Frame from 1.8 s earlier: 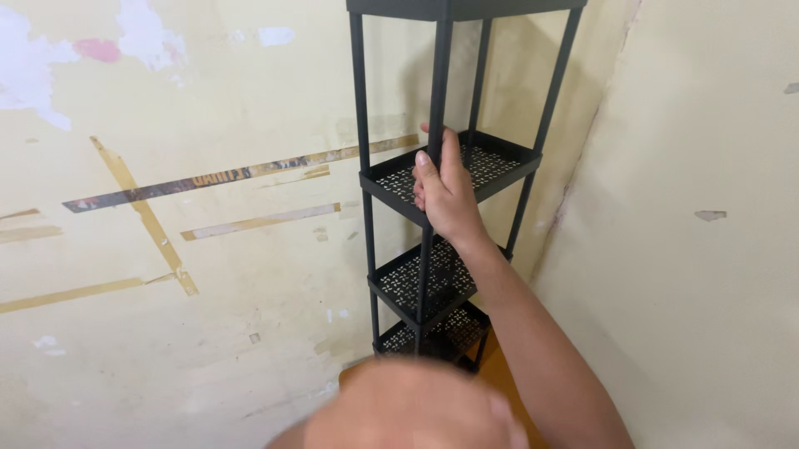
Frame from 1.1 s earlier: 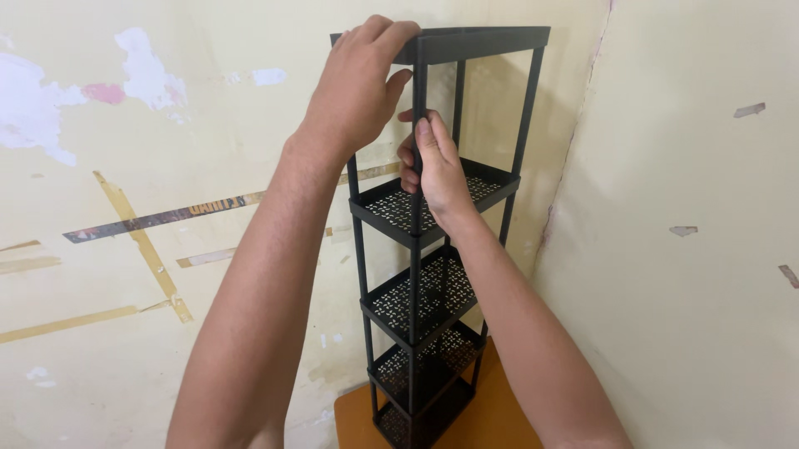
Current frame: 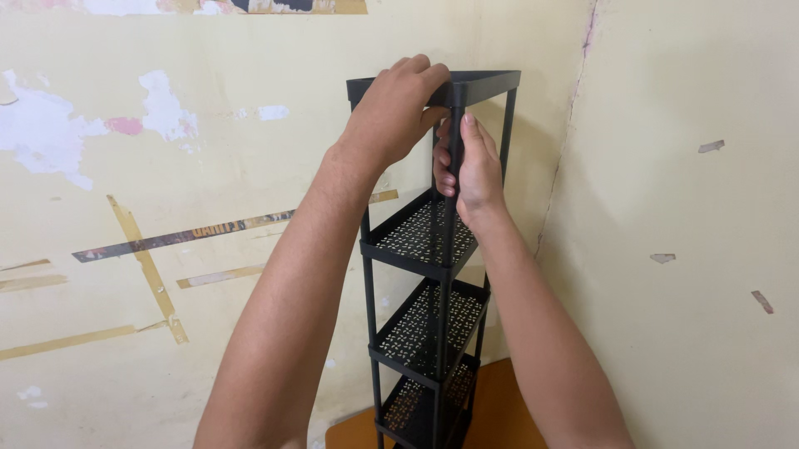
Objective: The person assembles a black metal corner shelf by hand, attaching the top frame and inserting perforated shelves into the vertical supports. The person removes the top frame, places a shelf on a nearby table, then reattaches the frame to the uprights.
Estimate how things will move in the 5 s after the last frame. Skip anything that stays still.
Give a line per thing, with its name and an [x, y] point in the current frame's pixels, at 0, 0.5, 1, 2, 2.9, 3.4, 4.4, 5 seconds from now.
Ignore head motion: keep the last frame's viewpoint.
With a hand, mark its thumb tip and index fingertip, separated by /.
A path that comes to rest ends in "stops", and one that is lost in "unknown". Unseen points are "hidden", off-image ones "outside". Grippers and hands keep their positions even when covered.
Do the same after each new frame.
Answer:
left hand: [439, 113]/[442, 86] [451, 111]/[437, 90] [460, 109]/[434, 91] [444, 111]/[452, 62] [446, 109]/[443, 75] [449, 108]/[439, 83] stops
right hand: [471, 112]/[443, 134] [475, 90]/[445, 133] [480, 91]/[449, 136] [473, 108]/[448, 129] [474, 105]/[449, 131] [474, 95]/[448, 136] [477, 105]/[450, 125] [479, 95]/[451, 132]

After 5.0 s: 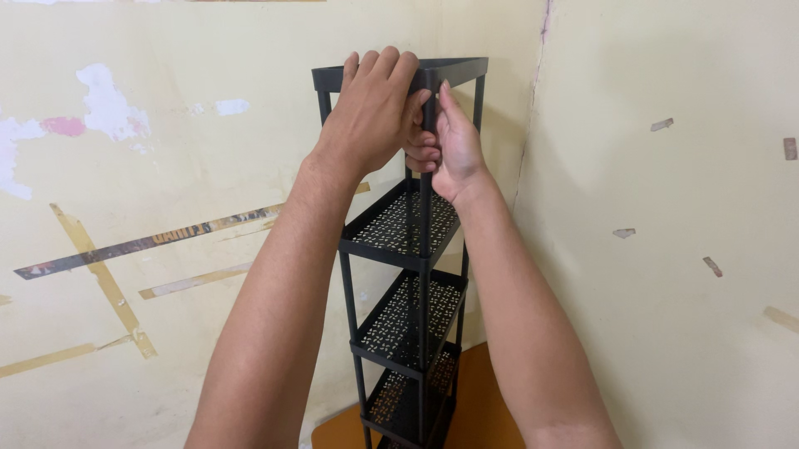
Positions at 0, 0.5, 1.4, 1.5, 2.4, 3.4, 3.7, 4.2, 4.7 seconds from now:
black tiered shelf rack: [407, 271] [411, 274] [417, 274] [416, 273] [415, 271] [391, 271] stops
left hand: [423, 90]/[410, 69] [428, 99]/[407, 70] [423, 96]/[408, 76] [424, 97]/[409, 77] [412, 96]/[396, 62] [377, 100]/[410, 117] [377, 100]/[407, 125] stops
right hand: [450, 81]/[423, 120] [446, 76]/[421, 121] [439, 80]/[416, 117] [441, 81]/[417, 117] [440, 87]/[414, 112] [417, 106]/[412, 76] [416, 107]/[417, 81] [415, 103]/[411, 82] [409, 104]/[407, 79]

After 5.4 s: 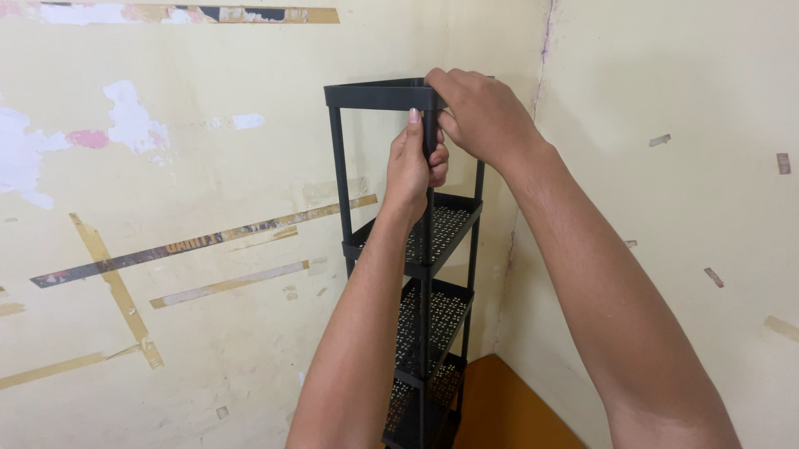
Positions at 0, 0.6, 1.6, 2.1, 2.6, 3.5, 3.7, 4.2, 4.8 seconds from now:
black tiered shelf rack: [416, 278] [416, 277] [416, 277] [417, 277] [417, 278] [417, 278] [419, 277] [432, 278] [434, 281]
left hand: [409, 110]/[437, 139] [412, 108]/[439, 141] [412, 106]/[437, 143] [413, 107]/[438, 142] [414, 107]/[439, 144] [417, 108]/[442, 144] [420, 108]/[443, 142] [415, 109]/[440, 55] [429, 113]/[449, 85]
right hand: [443, 114]/[437, 88] [437, 106]/[434, 89] [439, 106]/[433, 90] [434, 107]/[432, 91] [435, 107]/[434, 91] [444, 108]/[433, 85] [456, 109]/[461, 59] [469, 106]/[432, 129] [470, 101]/[441, 129]

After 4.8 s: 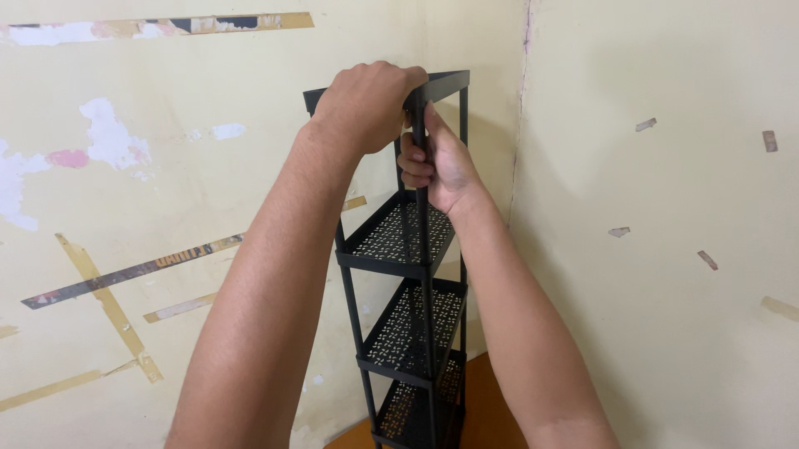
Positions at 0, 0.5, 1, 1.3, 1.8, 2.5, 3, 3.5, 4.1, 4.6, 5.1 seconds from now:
black tiered shelf rack: [408, 279] [406, 280] [407, 279] [406, 278] [407, 276] [406, 275] [386, 276] [378, 283] stops
left hand: [394, 112]/[412, 84] [398, 113]/[414, 84] [404, 112]/[414, 85] [402, 116]/[415, 82] [408, 121]/[418, 87] [407, 120]/[418, 89] [366, 127]/[390, 142] [380, 114]/[412, 145] [382, 113]/[411, 153] [382, 114]/[411, 155] [372, 113]/[404, 155]
right hand: [433, 99]/[408, 128] [416, 113]/[422, 115] [414, 109]/[420, 116] [414, 115]/[423, 112] [418, 117]/[428, 106] [415, 116]/[428, 102] [429, 118]/[427, 73] [417, 115]/[402, 90] [415, 112]/[401, 93] [416, 112]/[402, 96] [409, 112]/[394, 96]

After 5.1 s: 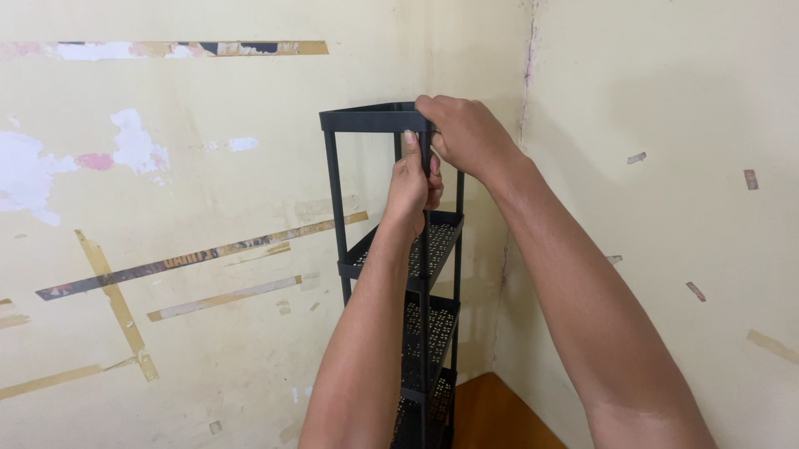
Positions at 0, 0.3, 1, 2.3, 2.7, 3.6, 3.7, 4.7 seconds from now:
black tiered shelf rack: [404, 296] [405, 299] [405, 294] [423, 294] [426, 292] [424, 291] [422, 292] [459, 297]
left hand: [405, 132]/[432, 172] [409, 130]/[433, 174] [427, 136]/[448, 167] [444, 140]/[457, 113] [444, 125]/[456, 104] [384, 148]/[337, 91] [385, 157]/[352, 133] [483, 169]/[475, 176]
right hand: [440, 132]/[428, 116] [439, 127]/[431, 115] [450, 129]/[440, 106] [476, 128]/[457, 135] [483, 125]/[456, 128] [458, 146]/[461, 128] [455, 148]/[458, 132] [534, 153]/[542, 136]

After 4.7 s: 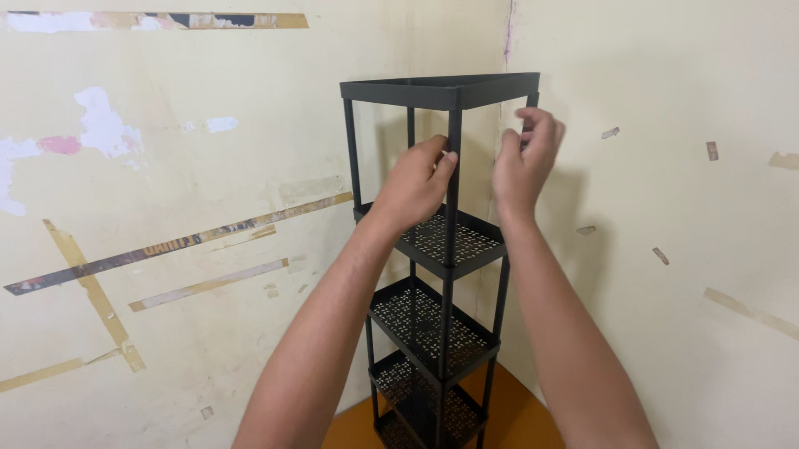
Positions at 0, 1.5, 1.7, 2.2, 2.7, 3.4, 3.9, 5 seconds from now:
black tiered shelf rack: [433, 281] [438, 272] [438, 272] [440, 272] [443, 275] [435, 274] [437, 273] [417, 276]
left hand: [455, 151]/[448, 158] [426, 110]/[447, 83] [425, 109]/[447, 82] [429, 108]/[447, 85] [427, 112]/[447, 80] [407, 101]/[422, 140] [418, 101]/[445, 131] [410, 103]/[437, 136]
right hand: [509, 133]/[517, 115] [465, 99]/[439, 136] [465, 100]/[442, 138] [466, 100]/[444, 140] [469, 103]/[442, 138] [462, 102]/[430, 142] [459, 106]/[429, 150] [450, 105]/[425, 84]

